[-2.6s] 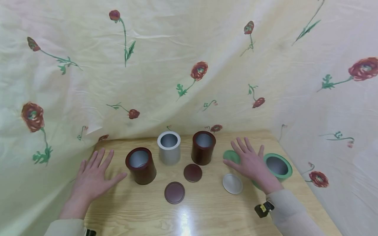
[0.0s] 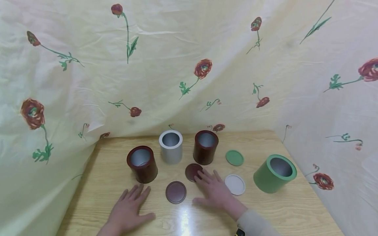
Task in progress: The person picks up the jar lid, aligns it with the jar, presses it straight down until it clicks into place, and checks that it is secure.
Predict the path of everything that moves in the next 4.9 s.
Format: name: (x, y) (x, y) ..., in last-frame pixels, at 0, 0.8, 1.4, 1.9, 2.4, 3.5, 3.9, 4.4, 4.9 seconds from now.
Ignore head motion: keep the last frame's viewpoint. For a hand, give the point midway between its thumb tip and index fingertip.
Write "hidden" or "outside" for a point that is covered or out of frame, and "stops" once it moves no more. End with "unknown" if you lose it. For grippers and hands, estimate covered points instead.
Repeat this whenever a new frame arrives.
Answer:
dark red round lid: (176, 192) (176, 192) (177, 193) (178, 193) (179, 193) (182, 179) (181, 170) (172, 159) (159, 153)
left hand: (159, 200) (173, 199) (177, 197) (179, 193) (180, 193) (184, 180) (182, 170) (172, 161) (159, 155)
right hand: (200, 188) (192, 194) (190, 193) (189, 192) (189, 192) (194, 180) (193, 170) (184, 159) (171, 153)

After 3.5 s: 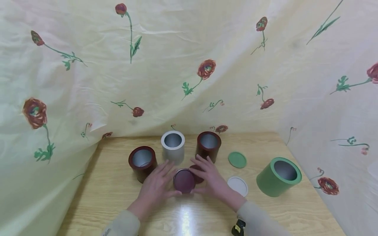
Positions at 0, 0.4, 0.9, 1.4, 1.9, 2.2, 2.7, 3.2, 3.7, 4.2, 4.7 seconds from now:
dark red round lid: (184, 181) (183, 171) (174, 160) (161, 154) (149, 151) (143, 151) (141, 153) (143, 155) (143, 154) (143, 156) (144, 161)
left hand: (185, 182) (184, 171) (174, 162) (161, 156) (148, 153) (143, 152) (141, 154) (142, 156) (142, 155) (143, 157) (144, 161)
right hand: (196, 181) (195, 171) (186, 160) (173, 154) (161, 150) (155, 150) (153, 152) (153, 154) (152, 153) (153, 155) (155, 158)

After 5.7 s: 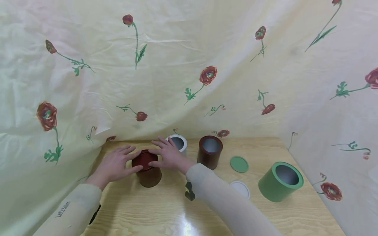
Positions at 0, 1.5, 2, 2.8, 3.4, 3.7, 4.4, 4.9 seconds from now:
left hand: (147, 159) (149, 158) (164, 157) (186, 165) (193, 175) (194, 178) (196, 182) (197, 182)
right hand: (154, 157) (160, 155) (175, 156) (199, 163) (210, 173) (214, 177) (216, 184) (215, 184)

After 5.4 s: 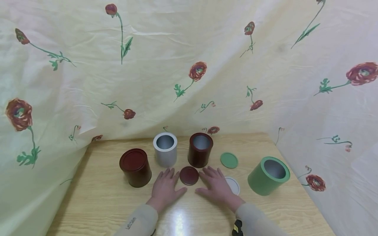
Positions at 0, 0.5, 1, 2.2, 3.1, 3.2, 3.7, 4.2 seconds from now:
dark red round lid: (189, 176) (189, 176) (188, 180) (190, 184) (189, 188) (190, 189) (191, 185) (191, 177)
left hand: (189, 180) (189, 181) (187, 185) (189, 187) (191, 189) (191, 189) (192, 185) (192, 176)
right hand: (203, 180) (203, 181) (203, 185) (202, 186) (201, 189) (201, 189) (203, 186) (204, 177)

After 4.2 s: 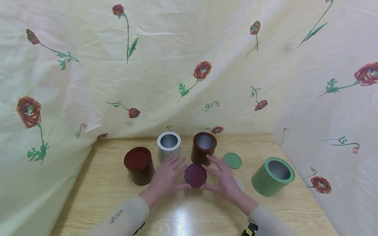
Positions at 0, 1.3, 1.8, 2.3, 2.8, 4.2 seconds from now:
dark red round lid: (196, 176) (201, 147) (203, 141) (206, 138) (207, 138) (206, 141)
left hand: (196, 175) (200, 147) (203, 141) (206, 139) (208, 138) (207, 141)
right hand: (208, 177) (214, 149) (217, 143) stops

